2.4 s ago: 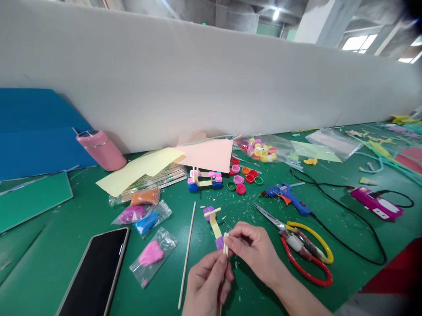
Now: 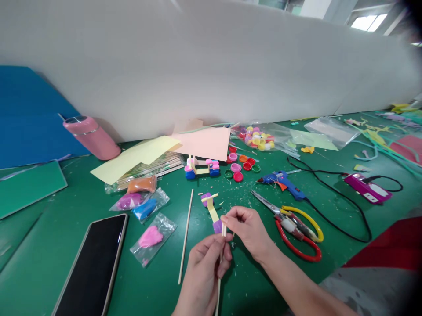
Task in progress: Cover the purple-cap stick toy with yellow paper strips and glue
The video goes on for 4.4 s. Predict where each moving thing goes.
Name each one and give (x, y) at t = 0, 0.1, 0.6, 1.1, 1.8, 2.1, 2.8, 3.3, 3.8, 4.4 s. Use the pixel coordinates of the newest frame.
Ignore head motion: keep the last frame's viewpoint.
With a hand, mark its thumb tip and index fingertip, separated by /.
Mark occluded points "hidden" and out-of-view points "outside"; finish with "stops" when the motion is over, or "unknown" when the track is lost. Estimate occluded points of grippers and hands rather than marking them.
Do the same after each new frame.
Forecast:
long wooden stick: (220, 270) (220, 271) (219, 271) (221, 276) (224, 264) (214, 242) (211, 223) (218, 224) (219, 234) (212, 249)
short wooden stick piece: (225, 229) (225, 229) (225, 229) (226, 230) (226, 236) (230, 232) (238, 223) stops
scissors with red and yellow handles: (291, 225) (291, 225) (291, 225) (291, 225) (291, 225) (291, 225) (290, 224) (285, 229) (265, 251) (263, 255)
left hand: (224, 234)/(234, 239) (225, 233)/(234, 238) (225, 234)/(233, 237) (227, 236)/(235, 243) (228, 245)/(236, 249) (221, 242)/(226, 243) (215, 231)/(221, 223) (221, 231)/(229, 252) (222, 240)/(233, 240) (224, 246)/(236, 254)
right hand: (221, 216)/(228, 228) (221, 216)/(228, 228) (221, 216)/(228, 227) (222, 216)/(229, 229) (225, 221)/(228, 234) (238, 215)/(243, 224) (302, 234)/(294, 215) (291, 248)/(280, 220) (269, 287)/(258, 224) (263, 275)/(252, 228)

